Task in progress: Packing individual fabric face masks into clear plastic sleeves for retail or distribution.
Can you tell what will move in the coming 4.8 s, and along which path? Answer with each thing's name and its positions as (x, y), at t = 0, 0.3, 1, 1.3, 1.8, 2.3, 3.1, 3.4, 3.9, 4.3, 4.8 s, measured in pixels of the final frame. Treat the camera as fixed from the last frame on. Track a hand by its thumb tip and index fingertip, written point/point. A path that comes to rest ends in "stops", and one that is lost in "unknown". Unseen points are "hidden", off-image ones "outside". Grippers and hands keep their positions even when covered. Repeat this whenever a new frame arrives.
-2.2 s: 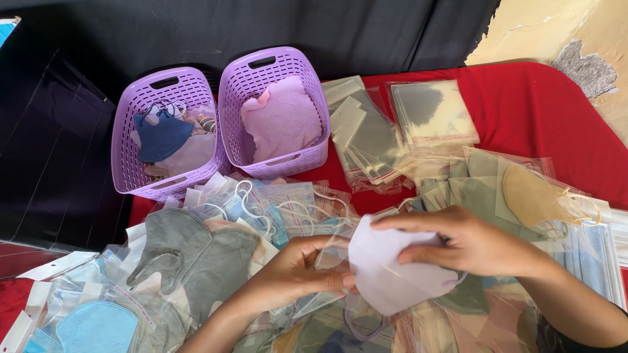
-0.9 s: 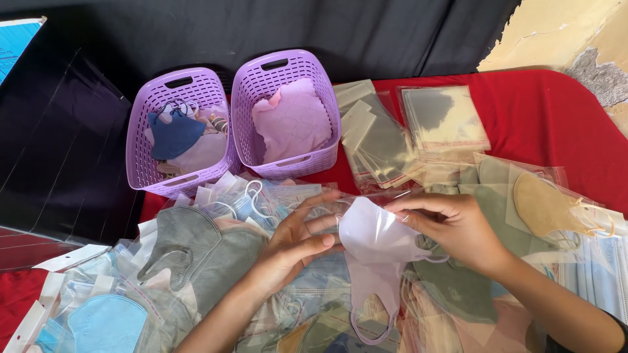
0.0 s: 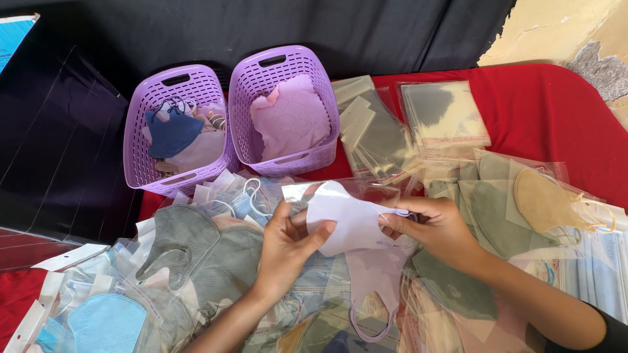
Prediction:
lavender fabric face mask: (347, 220) (341, 230) (351, 229) (472, 157) (520, 209) stops
clear plastic sleeve: (345, 214) (351, 222) (362, 229) (491, 159) (530, 210) stops
navy blue fabric face mask: (173, 133) (173, 133) (173, 133) (173, 133) (173, 133) (173, 133) (182, 126) (176, 114) (279, 180) (355, 273) (353, 232)
left hand: (331, 225)/(318, 205) (335, 232)/(323, 195) (335, 237)/(322, 193) (387, 295)/(390, 228) (380, 300)/(382, 241) (323, 219)/(342, 198) (193, 147)/(178, 128) (168, 126)/(167, 121) (242, 162)/(244, 139) (349, 247)/(351, 230) (340, 243)/(347, 229)
right hand: (384, 222)/(376, 218) (381, 231)/(370, 221) (405, 222)/(398, 210) (548, 161)/(545, 139) (556, 203)/(589, 150) (366, 320)/(337, 274) (358, 312)/(328, 272) (357, 315)/(327, 272) (369, 305)/(339, 250) (383, 255)/(368, 239) (429, 158)/(419, 145)

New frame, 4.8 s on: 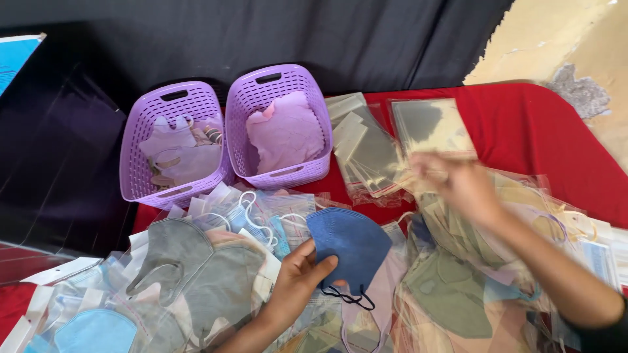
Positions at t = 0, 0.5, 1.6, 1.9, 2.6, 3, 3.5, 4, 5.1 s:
navy blue fabric face mask: (348, 247) (354, 254) (353, 237) (358, 234) (374, 241) (382, 258) (368, 255) (452, 200) (384, 271)
clear plastic sleeve: (430, 129) (426, 131) (339, 225) (332, 229) (341, 252) (359, 252) (339, 237) (346, 250) (339, 286)
left hand: (336, 258)/(342, 244) (334, 259)/(340, 233) (324, 250)/(342, 264) (327, 254)/(340, 241) (291, 260)/(353, 251) (341, 270)/(362, 254) (291, 254)/(331, 221) (327, 262)/(336, 245) (351, 289)/(365, 273)
right hand: (420, 174)/(411, 161) (450, 135)/(447, 135) (393, 217)/(375, 197) (379, 238)/(369, 227) (395, 224)/(379, 229) (380, 259)/(372, 256) (379, 249)/(371, 245) (481, 191)/(495, 175) (387, 256)/(345, 227)

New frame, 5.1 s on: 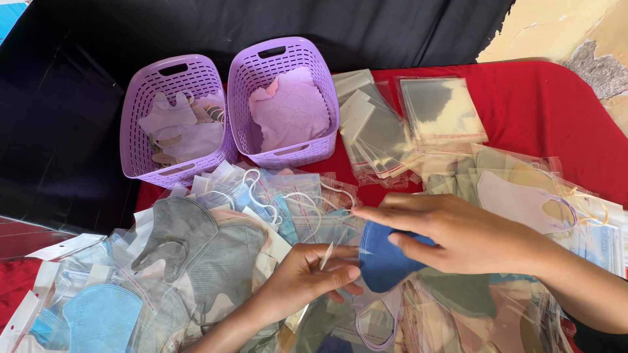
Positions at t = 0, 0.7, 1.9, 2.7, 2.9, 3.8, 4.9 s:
navy blue fabric face mask: (391, 255) (380, 222) (343, 221) (351, 226) (350, 221) (345, 231) (450, 174)
clear plastic sleeve: (343, 270) (382, 214) (343, 221) (353, 223) (352, 218) (351, 229) (462, 174)
left hand: (355, 273)/(370, 257) (248, 212)/(330, 212) (320, 230)/(324, 227) (325, 232)/(329, 205) (314, 226)/(317, 206) (333, 238)/(339, 220) (375, 304)/(386, 257)
right hand: (393, 240)/(350, 210) (400, 197)/(386, 175) (388, 215)/(370, 192) (388, 211)/(378, 192) (385, 205)/(379, 189) (371, 218)/(363, 198) (512, 153)/(503, 119)

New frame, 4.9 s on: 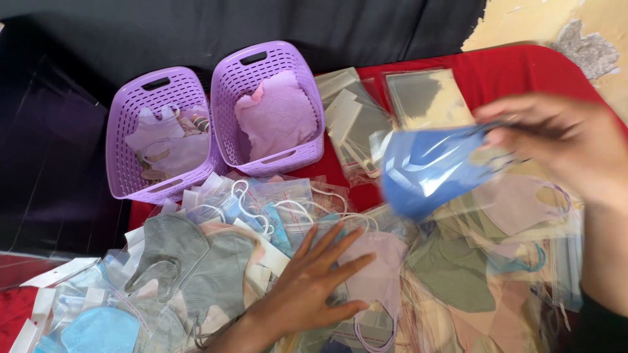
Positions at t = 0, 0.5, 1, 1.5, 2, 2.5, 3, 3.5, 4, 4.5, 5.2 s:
navy blue fabric face mask: (432, 169) (475, 174) stops
clear plastic sleeve: (444, 169) (485, 174) stops
lavender fabric face mask: (182, 154) (182, 154) (182, 154) (182, 154) (174, 151) (156, 132) (178, 120) (318, 231) (343, 243) (347, 240) (337, 221)
clear plastic sleeve: hidden hidden hidden hidden hidden hidden hidden (423, 99) (423, 99) (413, 89) (313, 205)
left hand: (367, 305)/(375, 257) (360, 301)/(369, 265) (333, 264)/(338, 226) (183, 139)/(194, 136) (197, 144)/(187, 143) (151, 126)/(145, 116) (161, 115)/(164, 110) (293, 229)/(306, 210) (322, 240)/(310, 211) (309, 229)/(333, 217) (307, 225)/(316, 207)
right hand: (492, 143)/(480, 110) (518, 153)/(529, 127) (362, 293)/(341, 258) (359, 290)/(334, 256) (360, 287)/(334, 255) (358, 287)/(333, 254) (359, 286)/(334, 253) (418, 191)/(405, 189) (444, 108)/(445, 98) (444, 97)/(440, 91) (364, 194)/(348, 179)

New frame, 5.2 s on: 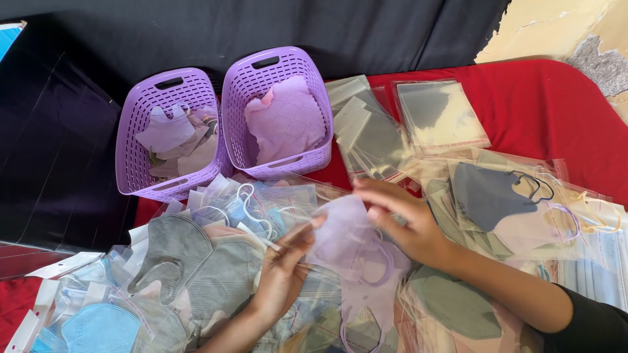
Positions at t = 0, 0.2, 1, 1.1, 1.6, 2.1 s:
lavender fabric face mask: (342, 235) (333, 227) (367, 186) (360, 191) (350, 225) (349, 222)
clear plastic sleeve: (319, 218) (299, 216) (278, 250) (282, 264) (335, 250) (332, 235)
left hand: (312, 238)/(321, 220) (303, 237)/(310, 212) (294, 262)/(298, 232) (303, 266)/(305, 241) (332, 260)/(353, 255) (264, 245)/(315, 219)
right hand: (371, 211)/(356, 194) (363, 222)/(350, 206) (392, 189)/(376, 189) (390, 195)/(374, 193) (372, 240)/(360, 233) (376, 229)/(365, 225)

